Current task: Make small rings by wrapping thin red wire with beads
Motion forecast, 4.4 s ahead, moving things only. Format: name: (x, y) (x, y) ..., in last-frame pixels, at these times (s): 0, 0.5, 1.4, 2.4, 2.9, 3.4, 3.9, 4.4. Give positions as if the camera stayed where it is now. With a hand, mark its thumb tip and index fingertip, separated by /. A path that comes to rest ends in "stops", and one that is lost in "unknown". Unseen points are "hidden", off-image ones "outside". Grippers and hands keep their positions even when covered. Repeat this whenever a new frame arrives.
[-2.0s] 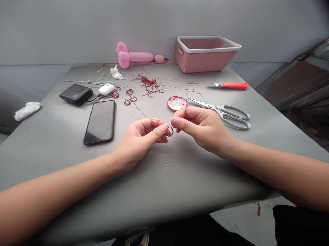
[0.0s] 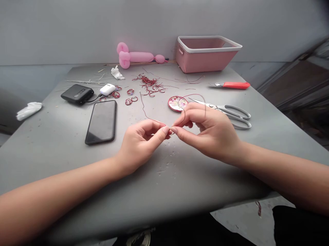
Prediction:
left hand: (172, 129)/(169, 133) (170, 124)/(167, 131) (168, 126)/(166, 130) (170, 130)/(166, 134) (167, 130)/(164, 136) (168, 130)/(166, 135) (168, 129)/(166, 135) (168, 129)/(163, 138)
right hand: (173, 128)/(177, 135) (176, 135)/(176, 144) (170, 130)/(169, 131) (173, 131)/(171, 136) (173, 131)/(169, 137) (172, 132)/(171, 135) (166, 131)/(170, 133) (163, 136)/(168, 136)

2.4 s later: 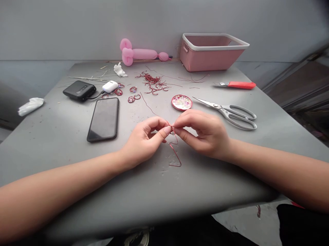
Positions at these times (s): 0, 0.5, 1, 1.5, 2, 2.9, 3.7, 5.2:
beaded red wire ring with loose ends: (172, 130) (172, 131) (172, 130) (172, 130) (171, 132) (171, 136) (175, 136) (180, 144)
left hand: (175, 129)/(170, 134) (171, 129)/(168, 135) (173, 129)/(170, 134) (172, 128)/(170, 134) (172, 128)/(167, 137) (175, 127)/(168, 137) (180, 131)/(174, 135) (189, 140)/(176, 151)
right hand: (178, 131)/(176, 136) (178, 130)/(173, 136) (176, 131)/(175, 135) (170, 130)/(174, 133) (168, 135)/(172, 135) (173, 135)/(176, 139) (174, 133)/(180, 140) (179, 134)/(185, 139)

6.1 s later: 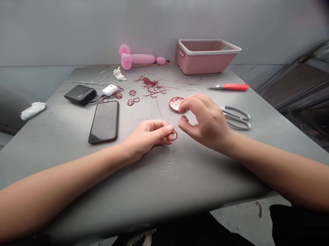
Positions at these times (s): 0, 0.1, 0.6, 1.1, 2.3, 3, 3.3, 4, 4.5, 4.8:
beaded red wire ring with loose ends: (174, 135) (174, 136) (176, 133) (170, 127) (169, 127) (171, 130) (170, 132) (173, 132) (170, 131) (173, 137)
left hand: (177, 127)/(171, 138) (178, 130)/(171, 140) (176, 130)/(178, 136) (170, 124)/(170, 127) (169, 126)/(168, 126) (171, 130)/(170, 131) (173, 127)/(171, 134) (176, 133)/(170, 133) (172, 124)/(166, 132) (179, 131)/(170, 138)
right hand: (187, 114)/(181, 116) (192, 108)/(184, 109) (172, 125)/(175, 131) (178, 131)/(178, 138) (178, 128)/(176, 140) (168, 138)/(172, 133) (168, 137)/(171, 135) (175, 134)/(178, 138) (171, 126)/(170, 130) (173, 139)/(175, 138)

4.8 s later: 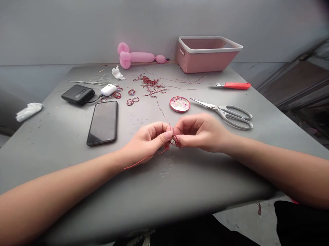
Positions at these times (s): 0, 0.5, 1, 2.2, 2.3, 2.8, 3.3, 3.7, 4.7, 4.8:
beaded red wire ring with loose ends: (174, 139) (178, 145) (181, 143) (174, 128) (174, 128) (173, 132) (172, 129) (173, 131) (171, 132) (172, 134)
left hand: (180, 132)/(171, 140) (183, 140)/(177, 148) (179, 145)/(180, 147) (172, 128)/(172, 129) (173, 127)/(172, 129) (175, 132)/(174, 133) (174, 130)/(171, 129) (175, 130)/(170, 130) (176, 127)/(166, 131) (177, 128)/(166, 132)
right hand: (174, 141)/(176, 140) (187, 115)/(187, 122) (174, 127)/(176, 130) (190, 125)/(209, 129) (188, 135)/(197, 146) (176, 149)/(178, 158) (171, 136)/(174, 130) (174, 133)/(174, 133) (170, 130)/(167, 132) (171, 133)/(167, 134)

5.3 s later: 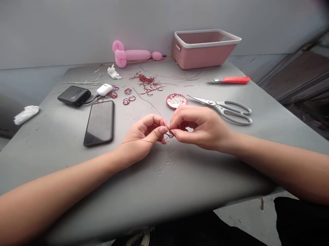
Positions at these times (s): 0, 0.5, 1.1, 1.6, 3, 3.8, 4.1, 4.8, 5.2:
beaded red wire ring with loose ends: (169, 133) (173, 141) (174, 138) (167, 127) (169, 130) (169, 134) (165, 130) (168, 134) (166, 129)
left hand: (175, 128)/(166, 130) (179, 135)/(173, 141) (173, 136)/(172, 138) (167, 123)/(167, 126) (170, 128)/(167, 130) (170, 131)/(167, 132) (167, 123)/(161, 128) (173, 137)/(170, 137) (169, 126)/(166, 131)
right hand: (174, 132)/(176, 135) (178, 122)/(183, 130) (171, 121)/(172, 125) (179, 131)/(174, 146) (170, 133)/(172, 131) (171, 133)/(174, 136) (166, 132)/(165, 132) (175, 122)/(177, 128) (190, 95)/(188, 97)

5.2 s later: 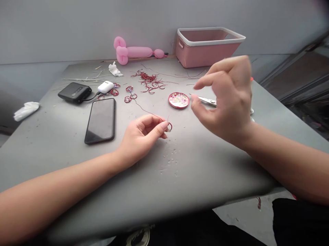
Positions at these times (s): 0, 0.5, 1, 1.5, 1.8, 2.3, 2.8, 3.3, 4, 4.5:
beaded red wire ring with loose ends: (169, 127) (170, 127) (165, 122) (169, 127) (171, 128) (176, 134) (172, 130) (175, 134) (171, 131) (174, 136)
left hand: (171, 125)/(168, 129) (172, 129)/(170, 130) (164, 119)/(164, 121) (170, 127)/(167, 129) (171, 129)/(170, 129) (171, 136)/(174, 136) (171, 131)/(171, 132) (170, 134)/(171, 136) (172, 128)/(167, 132) (180, 133)/(174, 139)
right hand: (193, 94)/(191, 95) (178, 127)/(174, 131) (175, 134)/(170, 139) (166, 137)/(171, 130) (170, 133)/(175, 131) (177, 133)/(183, 136) (174, 133)/(180, 137) (175, 134)/(191, 141) (170, 136)/(175, 133) (180, 127)/(183, 132)

